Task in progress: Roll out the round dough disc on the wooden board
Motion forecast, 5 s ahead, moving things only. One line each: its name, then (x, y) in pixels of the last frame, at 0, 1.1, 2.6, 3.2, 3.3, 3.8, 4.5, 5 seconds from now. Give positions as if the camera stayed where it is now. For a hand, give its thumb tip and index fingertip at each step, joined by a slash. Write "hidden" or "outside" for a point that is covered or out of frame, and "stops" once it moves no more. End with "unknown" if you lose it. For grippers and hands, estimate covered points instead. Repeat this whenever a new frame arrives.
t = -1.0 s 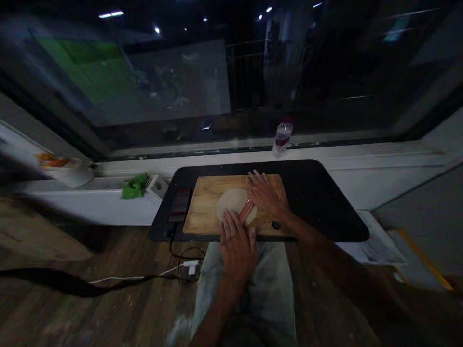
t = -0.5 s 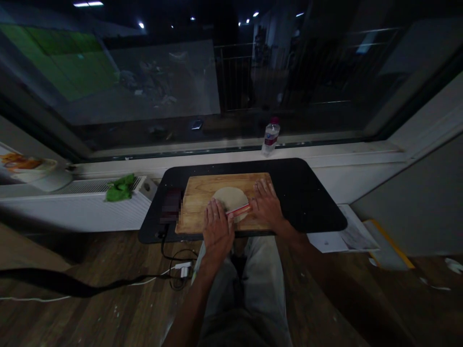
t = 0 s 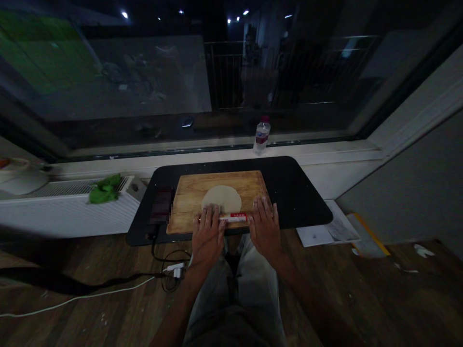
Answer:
wooden rolling pin with red and white label: (234, 218) (224, 200) (225, 216) (224, 209) (224, 206) (223, 196) (224, 193) (228, 201)
left hand: (222, 222)/(218, 206) (207, 179)/(205, 175) (208, 215)/(206, 200) (210, 203)/(206, 189) (209, 198)/(206, 184) (210, 179)/(206, 169) (212, 182)/(204, 173) (218, 192)/(208, 181)
right hand: (251, 217)/(252, 199) (236, 182)/(237, 173) (239, 213)/(241, 198) (237, 201)/(239, 187) (236, 196)/(237, 182) (232, 176)/(234, 168) (230, 172)/(230, 167) (238, 187)/(238, 178)

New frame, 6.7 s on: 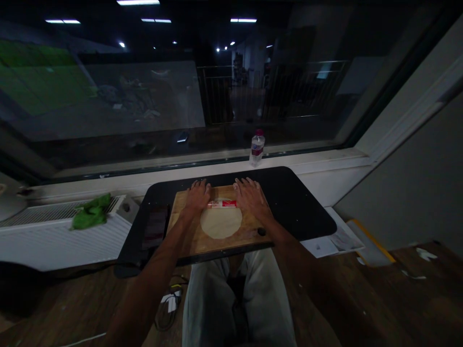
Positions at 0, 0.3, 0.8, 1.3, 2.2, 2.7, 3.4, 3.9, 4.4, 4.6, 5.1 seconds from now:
wooden rolling pin with red and white label: (224, 203) (223, 201) (222, 204) (220, 212) (222, 210) (225, 203) (224, 202) (224, 211) (221, 223) stops
left hand: (208, 185)/(206, 182) (211, 180)/(210, 178) (211, 184)/(210, 184) (212, 196)/(214, 190) (212, 191)/(210, 184) (216, 183)/(213, 178) (214, 184)/(212, 183) (210, 202)/(210, 191) (206, 223)/(205, 213) (205, 233)/(204, 219) (211, 232)/(203, 216)
right hand: (236, 188)/(236, 180) (236, 178)/(236, 178) (237, 191)/(239, 183) (233, 208)/(238, 197) (232, 208)/(238, 194) (236, 192)/(239, 179) (235, 189)/(236, 181) (234, 204)/(235, 194) (234, 229)/(232, 215) (233, 236)/(231, 219) (232, 230)/(229, 213)

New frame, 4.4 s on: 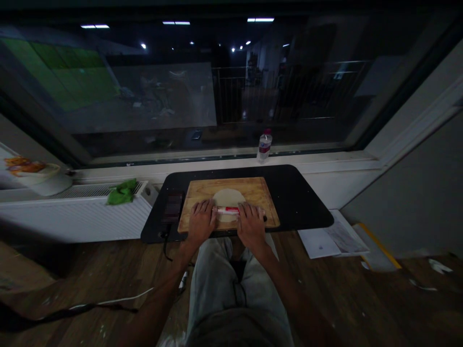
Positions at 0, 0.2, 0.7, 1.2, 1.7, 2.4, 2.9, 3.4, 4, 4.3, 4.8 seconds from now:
wooden rolling pin with red and white label: (228, 210) (227, 213) (228, 212) (227, 205) (225, 197) (228, 209) (229, 210) (228, 204) (227, 195) stops
left hand: (215, 208)/(215, 201) (214, 216)/(213, 205) (219, 217)/(213, 203) (219, 204)/(214, 192) (218, 188)/(214, 182) (222, 216)/(220, 202) (224, 223)/(221, 207) (221, 208)/(220, 195) (221, 196)/(220, 185) (220, 191)/(218, 182) (220, 191)/(220, 187)
right hand: (239, 216)/(238, 204) (238, 220)/(237, 207) (238, 216)/(235, 202) (234, 203)/(232, 191) (231, 191)/(230, 183) (230, 217)/(234, 202) (229, 223)/(234, 206) (228, 209)/(231, 194) (226, 196)/(229, 185) (227, 191)/(229, 184) (229, 190)/(229, 189)

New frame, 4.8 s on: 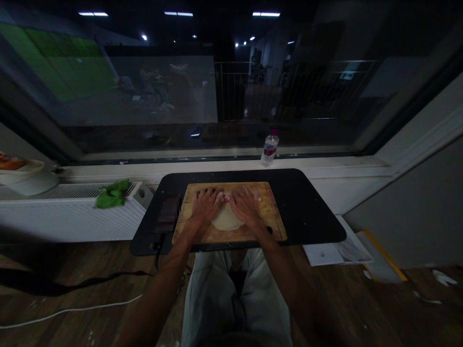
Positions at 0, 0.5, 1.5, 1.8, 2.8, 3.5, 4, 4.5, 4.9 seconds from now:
wooden rolling pin with red and white label: (227, 198) (226, 209) (226, 223) (227, 217) (225, 196) (225, 206) (225, 215) (225, 220) (226, 214)
left hand: (220, 196)/(220, 192) (219, 213)/(219, 204) (219, 229)/(218, 213) (219, 217)/(218, 204) (216, 189)/(215, 179) (217, 208)/(216, 202) (217, 219)/(215, 212) (217, 229)/(215, 215) (215, 214)/(215, 204)
right hand: (230, 196)/(229, 194) (231, 213)/(230, 204) (234, 232)/(232, 217) (234, 219)/(232, 205) (230, 190)/(232, 180) (229, 211)/(231, 199) (230, 225)/(233, 210) (233, 228)/(233, 213) (234, 214)/(233, 201)

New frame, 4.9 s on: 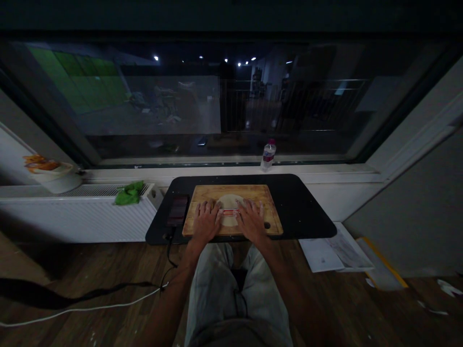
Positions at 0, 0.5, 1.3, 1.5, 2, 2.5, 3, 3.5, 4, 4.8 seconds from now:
wooden rolling pin with red and white label: (229, 212) (229, 202) (229, 199) (230, 202) (231, 218) (232, 214) (232, 204) (232, 206) (231, 214) (247, 202)
left hand: (220, 212)/(220, 203) (220, 192)/(219, 189) (221, 184)/(219, 187) (220, 192)/(220, 190) (219, 221)/(221, 209) (222, 214)/(222, 201) (224, 193)/(221, 189) (222, 196)/(219, 190) (221, 218)/(220, 205) (235, 226)/(220, 206)
right hand: (237, 211)/(236, 201) (236, 194)/(237, 187) (235, 185)/(239, 182) (237, 191)/(240, 186) (242, 225)/(241, 213) (243, 217)/(241, 203) (239, 195)/(240, 190) (239, 197)/(240, 191) (242, 218)/(239, 207) (257, 209)/(255, 201)

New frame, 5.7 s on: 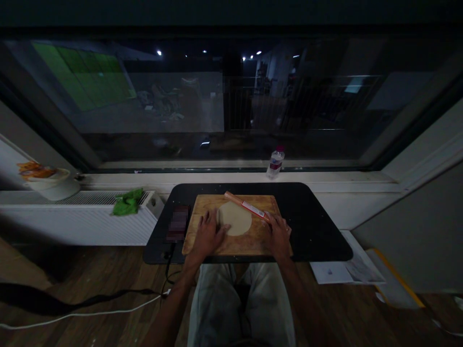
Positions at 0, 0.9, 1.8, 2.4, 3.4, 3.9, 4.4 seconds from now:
wooden rolling pin with red and white label: (255, 210) (260, 206) (256, 207) (239, 226) (236, 225) (237, 226) (236, 236)
round dough disc: (234, 218) (245, 218) (234, 229) stops
left hand: (226, 225)/(218, 208) (265, 224)/(258, 210) (251, 237)/(251, 219) (224, 219)/(226, 216) (226, 235)/(227, 217) (222, 217)/(223, 207) (218, 230)/(219, 217)
right hand: (265, 221)/(264, 212) (270, 219)/(271, 211) (267, 221)/(266, 212) (251, 230)/(246, 221) (252, 226)/(247, 220) (250, 218)/(252, 203) (253, 228)/(252, 217)

